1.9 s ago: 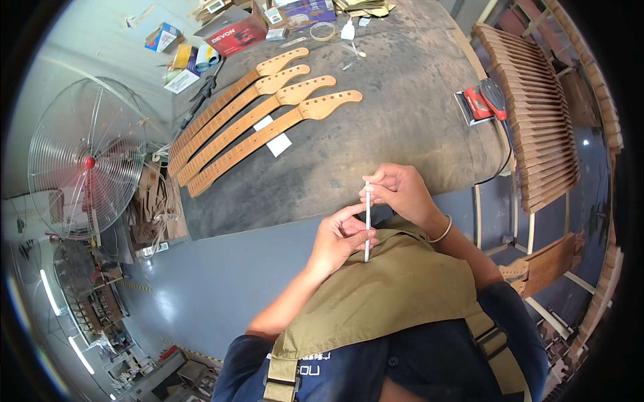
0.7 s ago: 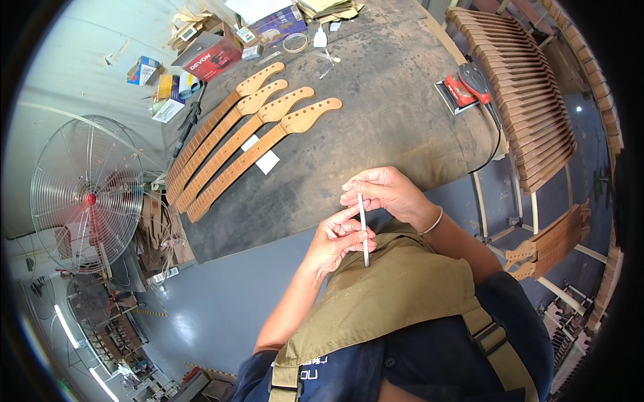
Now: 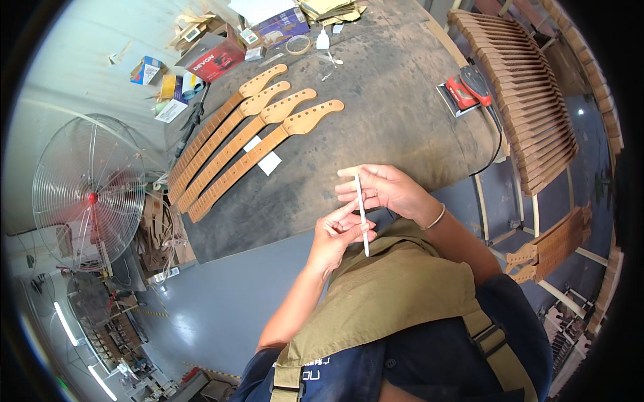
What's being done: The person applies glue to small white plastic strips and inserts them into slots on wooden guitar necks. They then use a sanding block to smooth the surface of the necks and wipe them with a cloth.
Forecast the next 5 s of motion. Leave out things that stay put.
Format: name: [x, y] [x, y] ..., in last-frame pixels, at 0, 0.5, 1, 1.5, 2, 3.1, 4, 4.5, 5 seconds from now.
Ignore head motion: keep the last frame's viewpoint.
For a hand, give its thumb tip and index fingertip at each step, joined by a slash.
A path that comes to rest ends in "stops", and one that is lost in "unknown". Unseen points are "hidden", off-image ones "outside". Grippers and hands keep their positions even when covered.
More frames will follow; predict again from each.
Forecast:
white rolled sandpaper: [362, 215] [361, 191] [381, 180] [385, 173] [383, 181] [352, 197] [349, 200] [355, 192] [371, 174]
left hand: [366, 226]/[361, 196] [354, 212]/[346, 191] [366, 214]/[362, 187] [372, 203]/[366, 181] [382, 194]/[382, 190] [358, 198]/[354, 184] [351, 202]/[342, 188] [356, 189]/[349, 181] [370, 173]/[364, 162]
right hand: [360, 172]/[343, 179] [369, 178]/[361, 176] [401, 159]/[391, 157] [407, 151]/[397, 148] [392, 170]/[383, 166] [363, 203]/[364, 198] [359, 208]/[361, 201] [367, 196]/[366, 190] [382, 176]/[377, 170]

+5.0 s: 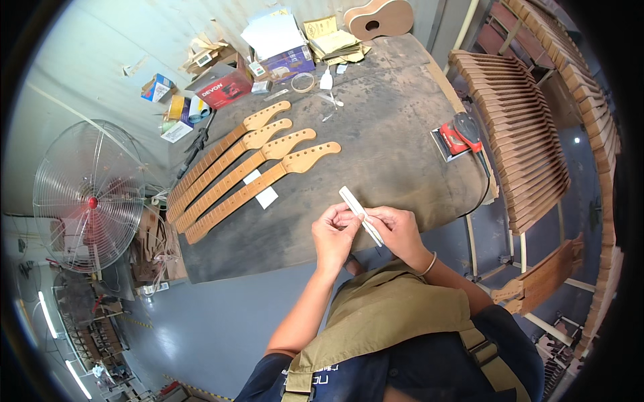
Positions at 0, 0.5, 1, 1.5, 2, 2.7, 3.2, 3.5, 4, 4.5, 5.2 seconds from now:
white rolled sandpaper: [361, 216] [370, 210] [361, 215] [358, 221] [348, 231] [338, 231] [373, 212] [384, 208] [375, 217] [393, 212] [397, 201]
left hand: [360, 216]/[355, 205] [369, 210]/[363, 197] [361, 211]/[351, 196] [355, 217]/[350, 202] [343, 232]/[345, 214] [326, 212]/[330, 204] [369, 229]/[369, 226] [373, 227]/[373, 224] [361, 227]/[362, 218] [378, 218]/[381, 209] [386, 204]/[384, 192]
right hand: [371, 219]/[366, 212] [374, 214]/[377, 211] [366, 221]/[363, 219] [362, 226]/[359, 227] [350, 239]/[352, 238] [338, 239]/[342, 236] [372, 219]/[370, 218] [382, 216]/[378, 206] [380, 217]/[383, 209] [403, 213]/[403, 208] [416, 201]/[417, 200]

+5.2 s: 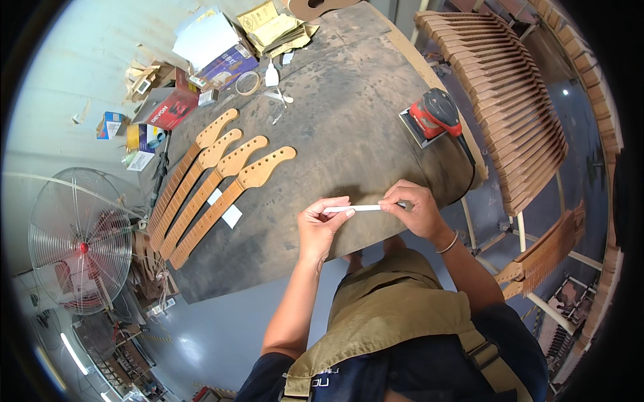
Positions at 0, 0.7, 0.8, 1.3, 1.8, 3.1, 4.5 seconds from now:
white rolled sandpaper: [362, 208] [367, 189] [368, 189] [370, 189] [372, 192] [361, 189] [347, 146]
left hand: [351, 212]/[347, 199] [351, 195]/[352, 190] [351, 195]/[352, 191] [349, 197]/[353, 190] [346, 208]/[352, 200] [345, 206]/[342, 193] [329, 156]/[327, 153]
right hand: [384, 206]/[385, 205] [387, 186]/[383, 182] [389, 187]/[384, 181] [398, 193]/[389, 182] [356, 214]/[355, 184] [356, 193]/[359, 165] [321, 108]/[327, 84]

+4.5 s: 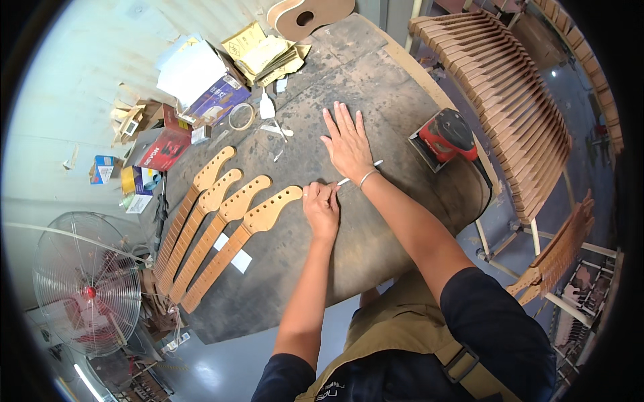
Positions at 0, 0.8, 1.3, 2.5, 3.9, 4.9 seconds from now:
white rolled sandpaper: [356, 176] [370, 203] [359, 184] [369, 219] [347, 171] [372, 229]
left hand: [338, 189]/[335, 185] [387, 237]/[349, 198] [369, 188]/[328, 158] [367, 224]/[353, 203] [337, 180]/[335, 181] [367, 223]/[367, 211]
right hand: [324, 137]/[328, 110] [353, 198]/[354, 169] [330, 157]/[330, 127] [354, 190]/[353, 162] [334, 139]/[329, 126] [385, 240]/[373, 241]

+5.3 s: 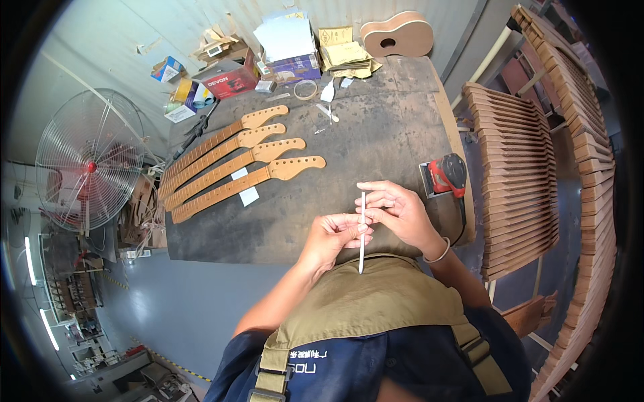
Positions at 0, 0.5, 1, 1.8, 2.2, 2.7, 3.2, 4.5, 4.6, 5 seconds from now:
white rolled sandpaper: [362, 231] [358, 238] [357, 233] [329, 183] [331, 182] [330, 181] [337, 177] [337, 164] stops
left hand: [364, 225]/[368, 219] [360, 233]/[364, 225] [355, 224]/[361, 218] [329, 181]/[329, 175] [330, 177]/[331, 170] [327, 176]/[329, 169] [340, 184]/[338, 175] [336, 169]/[336, 165] stops
right hand: [370, 211]/[363, 187] [364, 217]/[355, 198] [358, 208]/[349, 191] [342, 210]/[343, 203] [345, 206]/[346, 201] [346, 206]/[347, 202] [349, 201]/[351, 199] [354, 188]/[348, 184] stops

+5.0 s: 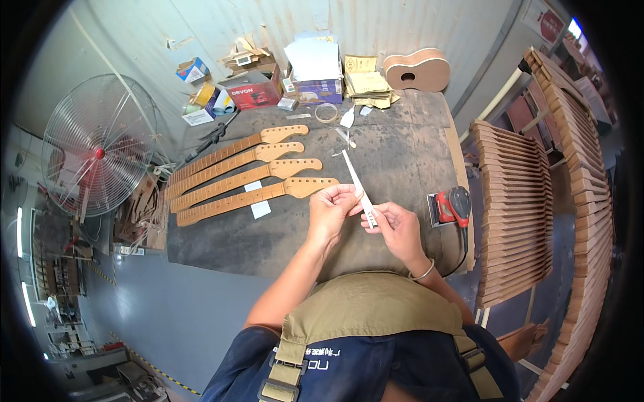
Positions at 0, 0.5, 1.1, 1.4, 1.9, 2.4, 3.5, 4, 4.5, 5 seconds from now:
white rolled sandpaper: [360, 189] [362, 189] [366, 195] [369, 201] [369, 209] [371, 209] [371, 225] [369, 227] stops
left hand: [358, 193]/[358, 189] [362, 194]/[361, 190] [366, 200]/[361, 187] [368, 204]/[361, 188] [377, 212]/[368, 207] [371, 211]/[365, 196] [362, 237]/[369, 226] [363, 240]/[368, 230] [355, 241]/[358, 234] [359, 240]/[358, 238]
right hand: [372, 212]/[366, 211] [372, 214]/[369, 210] [374, 213]/[371, 215] [377, 217]/[373, 217] [379, 222]/[376, 223] [387, 219]/[385, 217] [382, 222]/[384, 224] [380, 239]/[377, 227] [386, 241]/[381, 231] [388, 239]/[386, 234]

